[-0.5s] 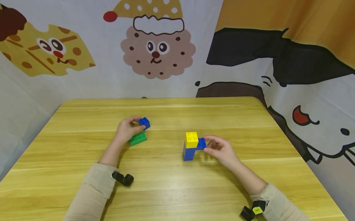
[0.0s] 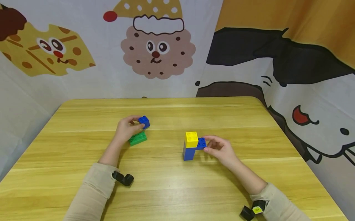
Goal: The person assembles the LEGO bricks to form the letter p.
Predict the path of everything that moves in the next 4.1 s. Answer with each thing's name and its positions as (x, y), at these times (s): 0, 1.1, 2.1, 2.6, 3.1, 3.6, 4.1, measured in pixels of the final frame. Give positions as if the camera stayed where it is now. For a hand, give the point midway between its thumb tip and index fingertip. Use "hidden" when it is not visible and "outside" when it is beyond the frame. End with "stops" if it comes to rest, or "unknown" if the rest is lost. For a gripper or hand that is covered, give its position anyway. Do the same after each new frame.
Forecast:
blue square LEGO brick: (144, 122) (156, 118) (176, 120) (190, 121) (203, 125) (207, 130) (208, 134)
left hand: (143, 122) (155, 117) (175, 119) (190, 120) (202, 124) (207, 130) (208, 133)

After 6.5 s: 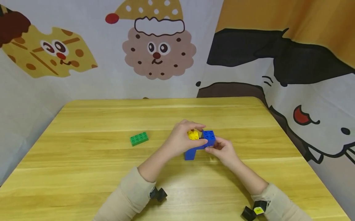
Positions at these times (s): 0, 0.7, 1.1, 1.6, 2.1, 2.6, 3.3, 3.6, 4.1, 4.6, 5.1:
green flat LEGO brick: (139, 139) (139, 139) (139, 139) (139, 139) (139, 139) (139, 139) (139, 138) (139, 138) (139, 137) (141, 135) (147, 134)
left hand: (208, 135) (195, 121) (188, 119) (169, 122) (152, 127) (140, 129) (138, 137) (138, 139) (138, 138) (140, 136) (145, 135)

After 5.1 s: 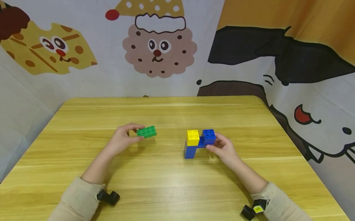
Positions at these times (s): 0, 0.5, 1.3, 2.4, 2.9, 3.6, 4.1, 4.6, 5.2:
green flat LEGO brick: (147, 132) (155, 131) (173, 127) (194, 129) (198, 131) stops
left hand: (145, 133) (153, 132) (173, 127) (195, 130) (198, 131) (201, 133) stops

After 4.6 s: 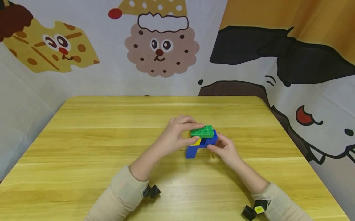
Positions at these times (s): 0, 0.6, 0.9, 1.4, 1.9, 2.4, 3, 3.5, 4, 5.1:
blue square LEGO brick: (212, 139) (212, 139) (213, 139) (212, 139) (212, 139) (211, 137) (204, 134) (200, 135) (197, 133) (193, 134)
green flat LEGO brick: (202, 132) (202, 133) (202, 132) (201, 132) (201, 132) (200, 129) (193, 125) (191, 126) (188, 125) (184, 128)
blue and yellow LEGO structure: (194, 147) (193, 148) (193, 148) (193, 148) (193, 147) (193, 146) (189, 147) (187, 148) (185, 147) (183, 148)
left hand: (203, 133) (203, 134) (203, 134) (202, 133) (197, 132) (194, 130) (187, 124) (184, 126) (182, 127) (181, 130)
right hand: (208, 141) (208, 141) (208, 141) (208, 140) (209, 140) (210, 140) (205, 136) (203, 135) (200, 134) (195, 135)

